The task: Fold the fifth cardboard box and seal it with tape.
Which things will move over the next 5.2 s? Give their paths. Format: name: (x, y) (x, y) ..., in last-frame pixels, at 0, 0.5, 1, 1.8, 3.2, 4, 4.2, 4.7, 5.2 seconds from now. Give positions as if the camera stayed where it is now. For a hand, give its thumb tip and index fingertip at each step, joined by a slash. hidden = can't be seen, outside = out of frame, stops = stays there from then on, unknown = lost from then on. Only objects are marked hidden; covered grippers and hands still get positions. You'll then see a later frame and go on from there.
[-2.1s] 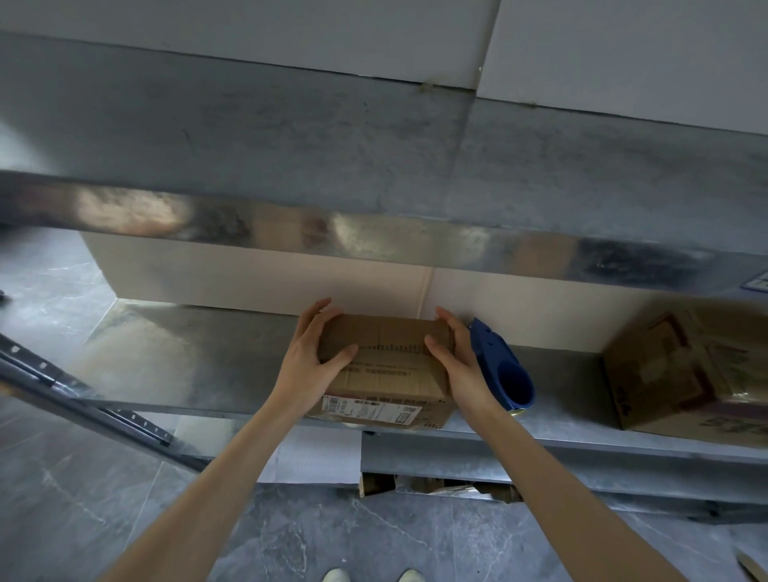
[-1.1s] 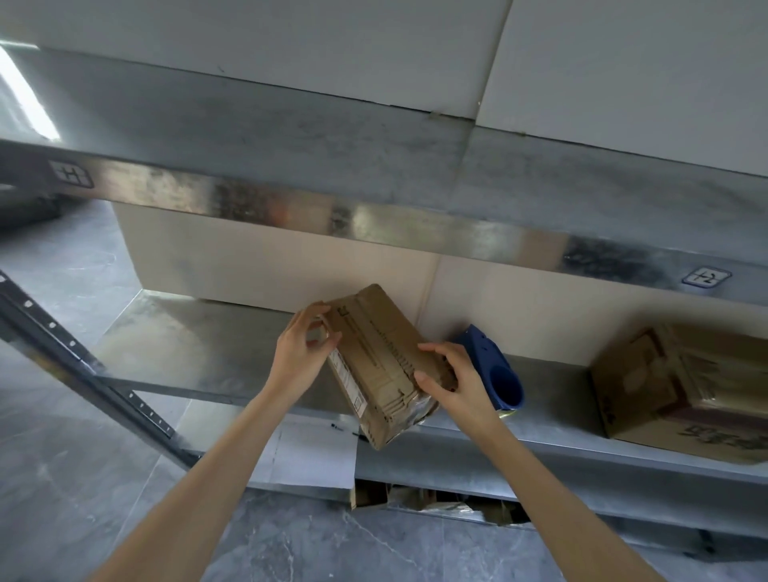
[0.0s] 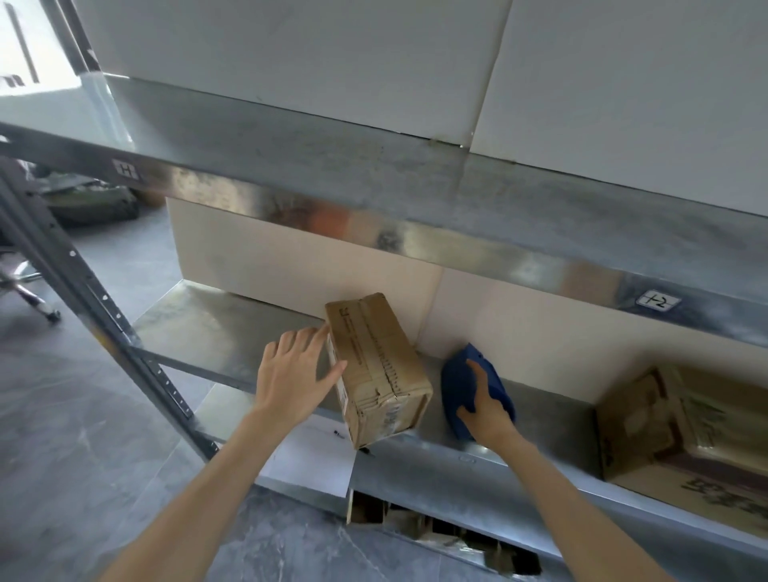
blue tape dispenser: (473, 391) (476, 393) (492, 382) (400, 430) (485, 442) (512, 437) (506, 436) (503, 435) (500, 429)
left hand: (344, 358)/(324, 329) (351, 365)/(332, 333) (354, 358)/(341, 330) (342, 391)/(378, 379) (292, 391)/(296, 374) (344, 411)/(351, 393) (342, 409)/(353, 389) (352, 407)/(355, 381) (348, 386)/(354, 375)
right hand: (460, 406)/(470, 363) (472, 401)/(473, 351) (486, 384)/(489, 344) (391, 454)/(368, 402) (474, 454)/(446, 410) (499, 446)/(472, 403) (493, 445)/(468, 403) (488, 443)/(466, 399) (486, 436)/(463, 395)

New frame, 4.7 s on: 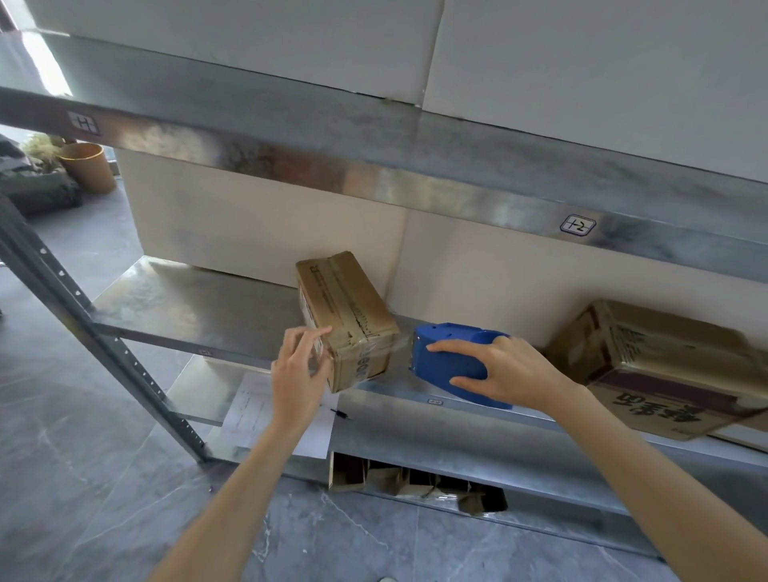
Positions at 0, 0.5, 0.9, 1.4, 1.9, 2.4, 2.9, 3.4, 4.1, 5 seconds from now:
blue tape dispenser: (462, 364) (459, 359) (455, 356) (453, 354) (455, 356) (426, 364) (434, 364) (459, 368) (416, 349) (421, 341)
left hand: (327, 357)/(328, 333) (322, 340)/(327, 328) (333, 364)/(330, 334) (327, 350)/(325, 333) (356, 366)/(329, 328) (312, 368)/(316, 319) (318, 361)/(314, 318) stops
right hand: (450, 371)/(429, 336) (448, 367)/(427, 333) (445, 365)/(425, 333) (444, 363)/(424, 332) (444, 364)/(423, 332) (415, 379)/(392, 342) (429, 377)/(403, 349) (452, 381)/(425, 351) (396, 385)/(385, 342) (410, 347)/(416, 304)

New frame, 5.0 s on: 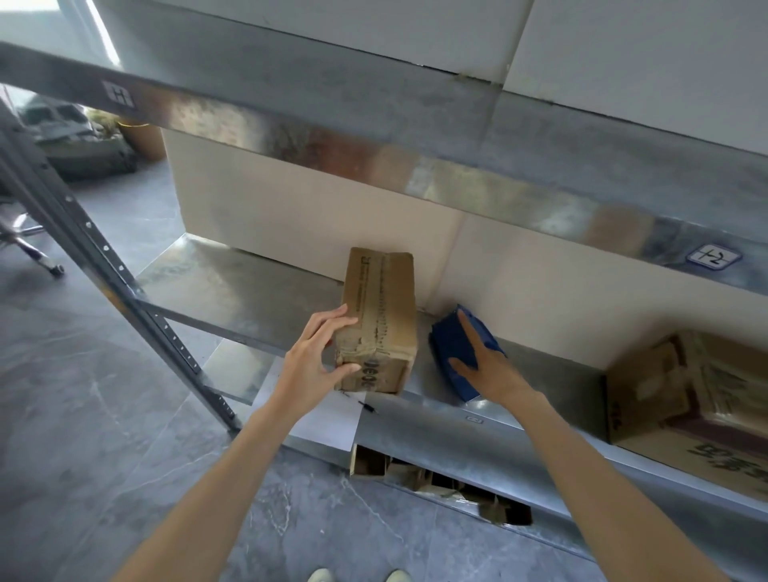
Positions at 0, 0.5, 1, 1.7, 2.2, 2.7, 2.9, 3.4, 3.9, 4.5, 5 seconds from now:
left hand: (358, 366)/(353, 320) (361, 370)/(357, 317) (357, 353)/(355, 320) (361, 338)/(355, 300) (346, 338)/(351, 307) (340, 338)/(352, 305) (332, 339)/(353, 306) (332, 335)/(350, 307) (347, 332)/(352, 306) (374, 357)/(353, 303) (373, 356)/(348, 310)
right hand: (453, 358)/(463, 311) (393, 361)/(399, 303) (390, 359)/(391, 321) (383, 342)/(398, 299) (397, 338)/(394, 313) (405, 341)/(397, 313) (422, 354)/(400, 308) (411, 335)/(404, 311) (398, 336)/(403, 306) (391, 362)/(401, 303) (400, 376)/(400, 306)

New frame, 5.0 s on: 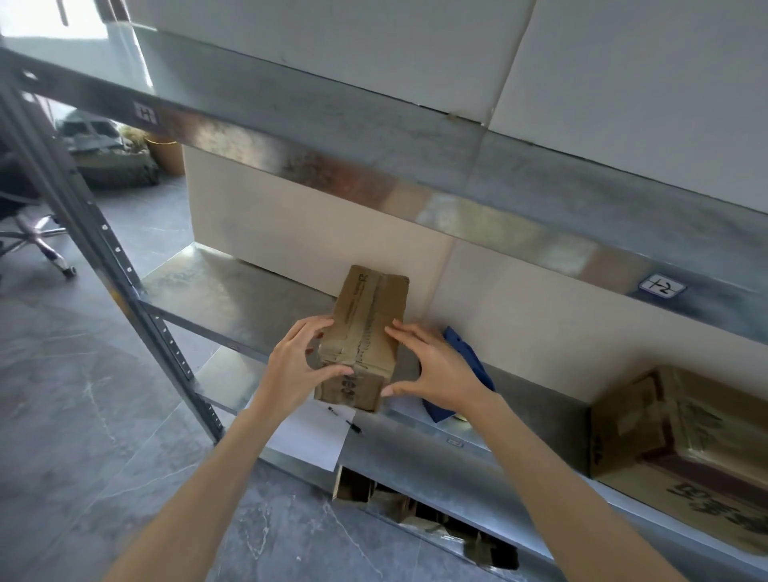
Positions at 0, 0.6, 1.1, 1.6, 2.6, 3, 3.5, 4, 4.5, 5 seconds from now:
small cardboard box: (362, 336) (335, 328) (309, 322) (328, 320) (322, 315) (327, 318) (333, 319) (344, 319) (352, 325) (354, 327)
blue tape dispenser: (466, 370) (466, 370) (466, 370) (466, 370) (466, 370) (466, 370) (466, 370) (443, 373) (455, 373) (459, 375)
left hand: (355, 368)/(336, 322) (301, 340)/(283, 315) (283, 335)/(274, 285) (322, 299)/(307, 264) (321, 309)/(327, 277) (321, 314)/(329, 280) (319, 299)/(320, 275) (325, 299)/(316, 272) (338, 323)/(314, 297) (334, 334)/(314, 302)
right hand: (381, 389)/(387, 322) (335, 360)/(343, 330) (335, 325)/(359, 290) (357, 317)/(367, 295) (349, 317)/(354, 291) (364, 312)/(376, 288) (384, 326)/(384, 313) (438, 357)/(455, 331) (441, 378)/(453, 335) (452, 373)/(453, 330)

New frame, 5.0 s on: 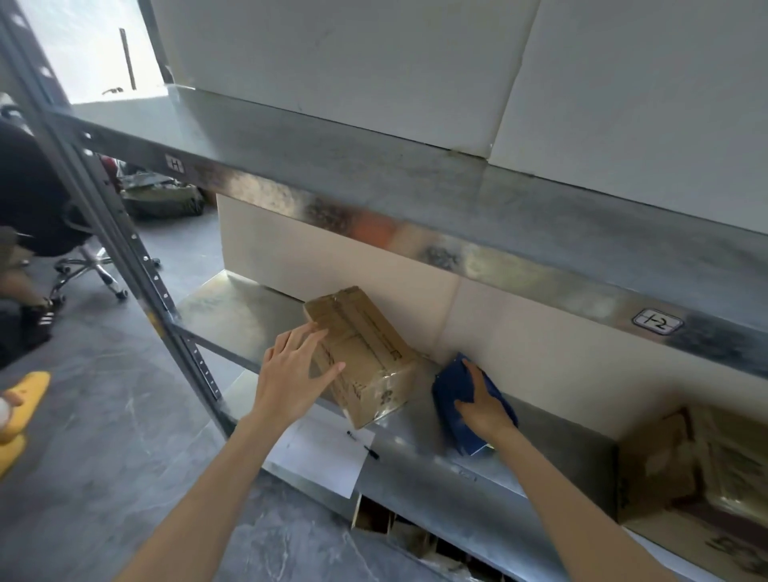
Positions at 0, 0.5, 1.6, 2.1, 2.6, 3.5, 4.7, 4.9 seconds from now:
blue tape dispenser: (470, 404) (447, 359) (396, 434) (462, 431) (477, 426) (471, 415) (468, 400) (467, 400)
left hand: (341, 360)/(325, 328) (347, 355)/(336, 321) (341, 399)/(355, 386) (315, 397)/(316, 380) (337, 393)/(342, 373) (348, 384)/(349, 362) (354, 385)/(351, 353) (365, 388)/(355, 350)
right hand: (463, 402)/(465, 357) (437, 352)/(441, 313) (394, 452)/(370, 396) (454, 442)/(431, 385) (467, 431)/(449, 378) (461, 426)/(445, 371) (459, 417)/(447, 362) (461, 423)/(448, 362)

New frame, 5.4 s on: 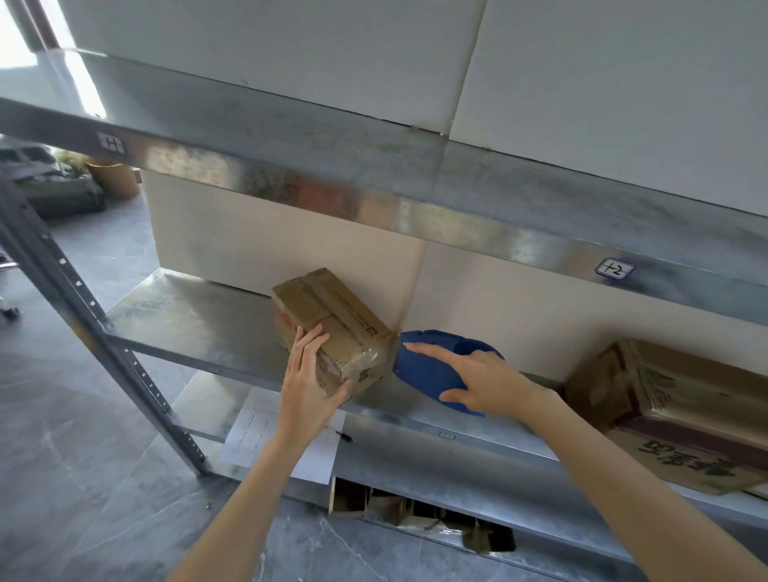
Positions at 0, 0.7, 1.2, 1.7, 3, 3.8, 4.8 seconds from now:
small cardboard box: (332, 332) (324, 337) (319, 338) (320, 338) (317, 332) stops
blue tape dispenser: (446, 370) (419, 375) (404, 378) (422, 374) (412, 355) stops
left hand: (353, 378)/(327, 337) (320, 385)/(304, 332) (305, 385)/(297, 333) (305, 384)/(297, 332) (310, 382)/(298, 332) (317, 373)/(296, 316) (311, 353)/(295, 319)
right hand: (439, 388)/(413, 333) (401, 386)/(379, 337) (405, 388)/(378, 346) (419, 383)/(396, 344) (410, 364)/(411, 321) (374, 353)/(369, 313) (332, 351)/(332, 328)

